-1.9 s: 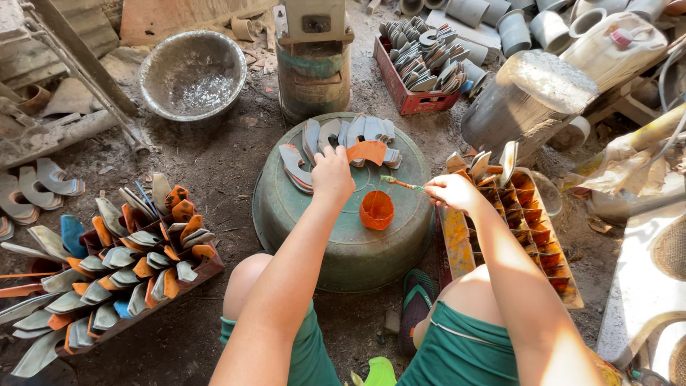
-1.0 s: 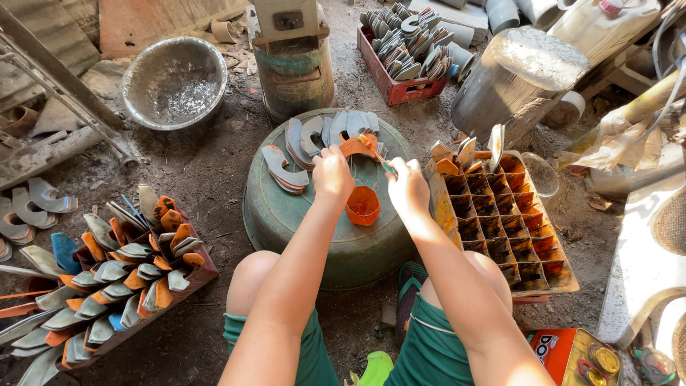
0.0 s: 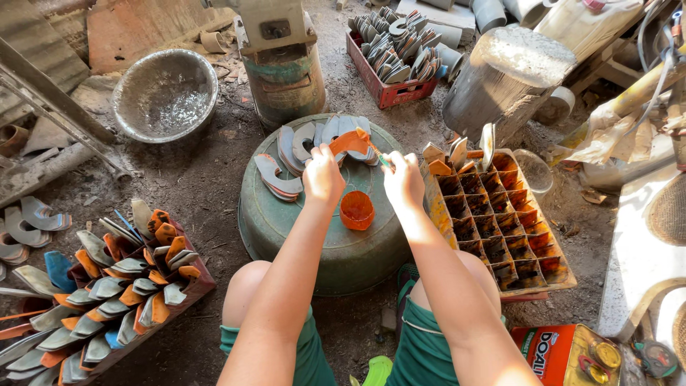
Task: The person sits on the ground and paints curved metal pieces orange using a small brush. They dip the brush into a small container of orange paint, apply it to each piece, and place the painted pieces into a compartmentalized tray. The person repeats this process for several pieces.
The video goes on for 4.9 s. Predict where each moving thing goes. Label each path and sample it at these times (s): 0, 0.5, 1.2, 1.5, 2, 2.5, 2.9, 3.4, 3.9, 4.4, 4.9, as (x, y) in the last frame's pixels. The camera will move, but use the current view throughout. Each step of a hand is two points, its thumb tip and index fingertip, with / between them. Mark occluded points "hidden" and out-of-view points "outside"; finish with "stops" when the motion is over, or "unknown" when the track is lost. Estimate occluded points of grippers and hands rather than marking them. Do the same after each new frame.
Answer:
orange curved piece: (346, 142) (339, 134) (349, 147) (320, 139) (322, 149) (339, 157) (337, 158) (338, 154) (337, 147) (352, 155) (344, 144)
green and white toothbrush: (378, 154) (361, 159) (388, 152) (387, 160) (370, 211) (388, 189) (395, 180) (389, 185) (389, 183) (391, 166) (404, 166)
left hand: (332, 169)/(325, 154) (326, 165)/(313, 146) (328, 172)/(323, 152) (308, 168)/(301, 153) (316, 181)/(301, 164) (332, 186)/(317, 170) (329, 186)/(316, 170) (331, 184)/(318, 169) (331, 179)/(316, 164) (335, 184)/(328, 165) (334, 180)/(321, 157)
right hand: (378, 170)/(381, 163) (373, 173)/(375, 166) (401, 160)/(398, 153) (397, 170)/(394, 165) (381, 200)/(381, 202) (400, 194)/(405, 189) (410, 190)/(414, 185) (404, 191)/(406, 181) (402, 187)/(404, 179) (399, 180)/(403, 173) (414, 176)/(412, 174)

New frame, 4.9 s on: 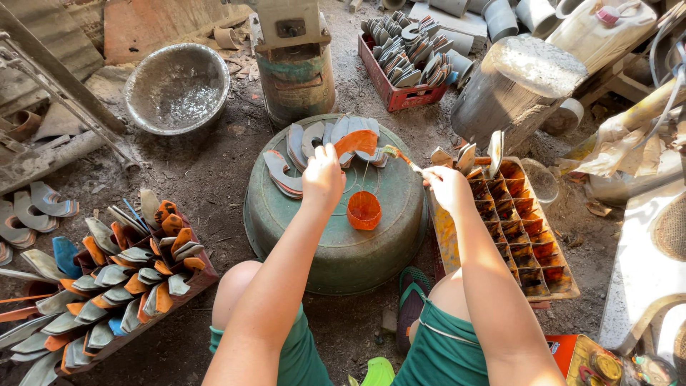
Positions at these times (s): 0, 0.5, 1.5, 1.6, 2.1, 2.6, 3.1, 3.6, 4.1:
orange curved piece: (354, 140) (344, 141) (358, 142) (356, 142) (340, 136) (354, 141) (351, 141) (351, 139) (316, 164)
green and white toothbrush: (413, 165) (411, 158) (366, 161) (383, 158) (378, 161) (381, 161) (388, 158) (395, 159) (379, 168)
left hand: (343, 176)/(330, 153) (331, 174)/(319, 149) (345, 176)/(333, 157) (344, 173)/(334, 157) (338, 172)/(320, 155) (345, 176)/(332, 155) (342, 174)/(328, 154) (335, 172)/(327, 142) (320, 165)/(318, 170)
right hand: (422, 176)/(420, 174) (424, 170)/(420, 161) (382, 175)/(388, 171) (385, 173)/(392, 170) (390, 173)/(396, 170) (387, 175)/(392, 170) (391, 168)/(397, 167) (401, 174)/(402, 170) (400, 179)/(397, 174)

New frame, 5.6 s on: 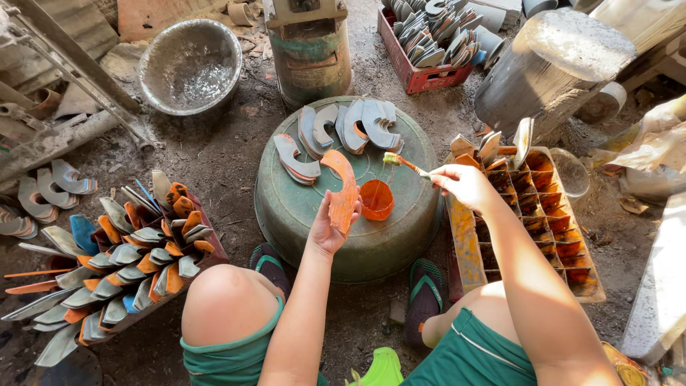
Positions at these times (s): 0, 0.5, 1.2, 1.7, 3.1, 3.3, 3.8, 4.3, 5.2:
orange curved piece: (346, 191) (360, 197) (369, 206) (366, 201) (371, 204) (365, 202) (367, 204) (370, 204) (368, 151)
green and white toothbrush: (414, 168) (398, 181) (407, 173) (406, 173) (409, 160) (408, 166) (411, 162) (401, 180) (403, 150)
left hand: (326, 191)/(356, 188) (338, 195)/(370, 199) (347, 200)/(373, 206) (344, 199)/(370, 205) (349, 203)/(376, 209) (340, 199)/(371, 204) (342, 202)/(372, 209) (347, 202)/(373, 209) (352, 144)/(372, 156)
right hand: (433, 181)/(427, 177) (423, 181)/(417, 175) (430, 174)/(422, 167) (430, 175)/(422, 168) (428, 164)/(423, 157) (429, 169)/(422, 162) (430, 164)/(426, 155) (427, 172)/(416, 167) (432, 155)/(423, 144)

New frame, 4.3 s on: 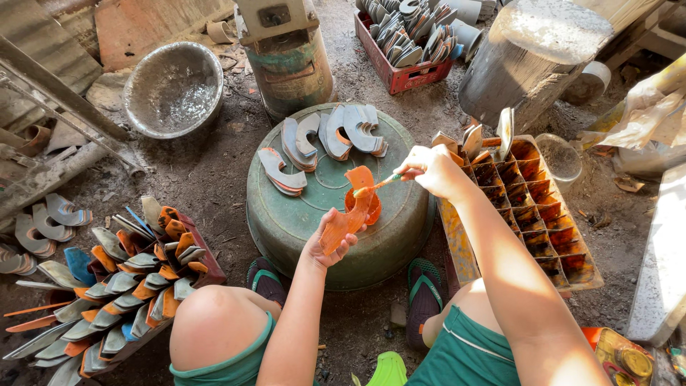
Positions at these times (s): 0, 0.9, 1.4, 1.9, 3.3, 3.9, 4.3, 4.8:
orange curved piece: (357, 209) (349, 156) (347, 150) (341, 148) (344, 154) (331, 144) (335, 139) (333, 138)
green and white toothbrush: (385, 182) (384, 153) (392, 134) (399, 127) (384, 144) (387, 137) (357, 158) (362, 158)
left hand: (334, 209)/(362, 213) (332, 151)/(354, 161) (324, 149)/(350, 156) (320, 144)/(346, 150) (319, 150)/(347, 160) (324, 180)/(304, 157) (333, 176)/(312, 155) (335, 174)/(313, 157)
right hand: (410, 172)/(398, 169) (413, 154)/(403, 145) (416, 143)/(408, 137) (421, 133)/(416, 129) (406, 147)/(401, 138) (396, 155)/(399, 150) (364, 173)/(371, 168) (368, 172)/(376, 168)

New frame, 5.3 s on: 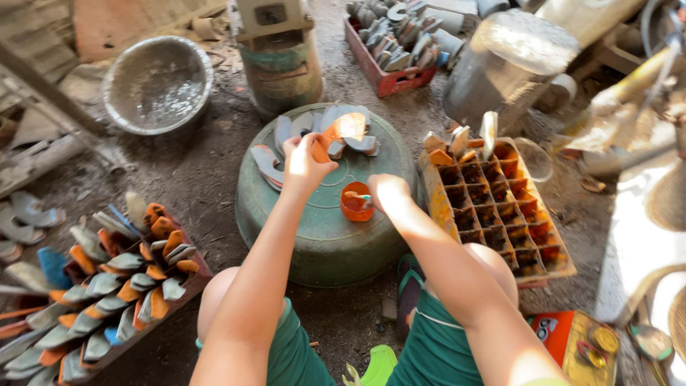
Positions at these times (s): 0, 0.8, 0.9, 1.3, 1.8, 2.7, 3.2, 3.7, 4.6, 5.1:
orange curved piece: (333, 131) (401, 129) (405, 130) (453, 170) (509, 156) (491, 129) (481, 133) (479, 123) (489, 127) (468, 135)
left hand: (336, 166)/(318, 136) (392, 149)/(397, 129) (391, 140)/(407, 137) (434, 158)/(451, 184) (456, 162)/(475, 180) (355, 187)/(354, 178) (357, 203)/(355, 189) (429, 143)/(440, 136) (468, 119)/(478, 111) (328, 108)/(326, 96)
right hand: (368, 209)/(378, 194) (420, 183)/(430, 145) (433, 185)/(440, 142) (455, 203)/(444, 176) (511, 166)/(529, 142) (496, 136)/(495, 120) (479, 139)/(485, 121) (476, 129)/(485, 128) (483, 126)/(485, 132) (448, 132)/(451, 128)

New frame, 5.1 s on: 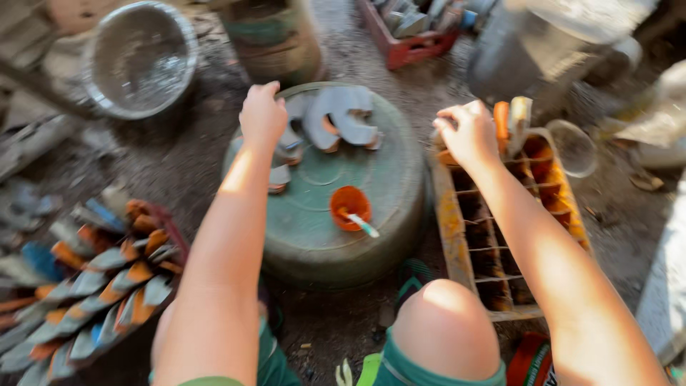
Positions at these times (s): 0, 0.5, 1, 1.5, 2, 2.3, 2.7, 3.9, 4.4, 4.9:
gray curved piece: (278, 177) (278, 177) (265, 182) (287, 229) (272, 216) (236, 229) (222, 185) (316, 205) (314, 209) (320, 204)
pale orange curved piece: hidden hidden hidden (296, 223) (284, 224) (277, 225) (285, 259) stops
left hand: (284, 104)/(279, 88) (285, 192)/(282, 184) (278, 200)/(275, 192) (269, 201)/(269, 195) (277, 212)/(284, 210) (239, 224)/(245, 218) (227, 190)/(230, 185) (316, 225)/(297, 181) (302, 228)/(301, 196) (308, 227)/(310, 191)
right hand: (437, 122)/(441, 115) (299, 195)/(302, 175) (291, 195)/(298, 182) (309, 229)/(305, 227) (280, 229)/(290, 214) (284, 237)/(296, 217) (276, 244)/(270, 201) (350, 117)/(334, 126) (347, 121)/(326, 133) (349, 115)/(346, 143)

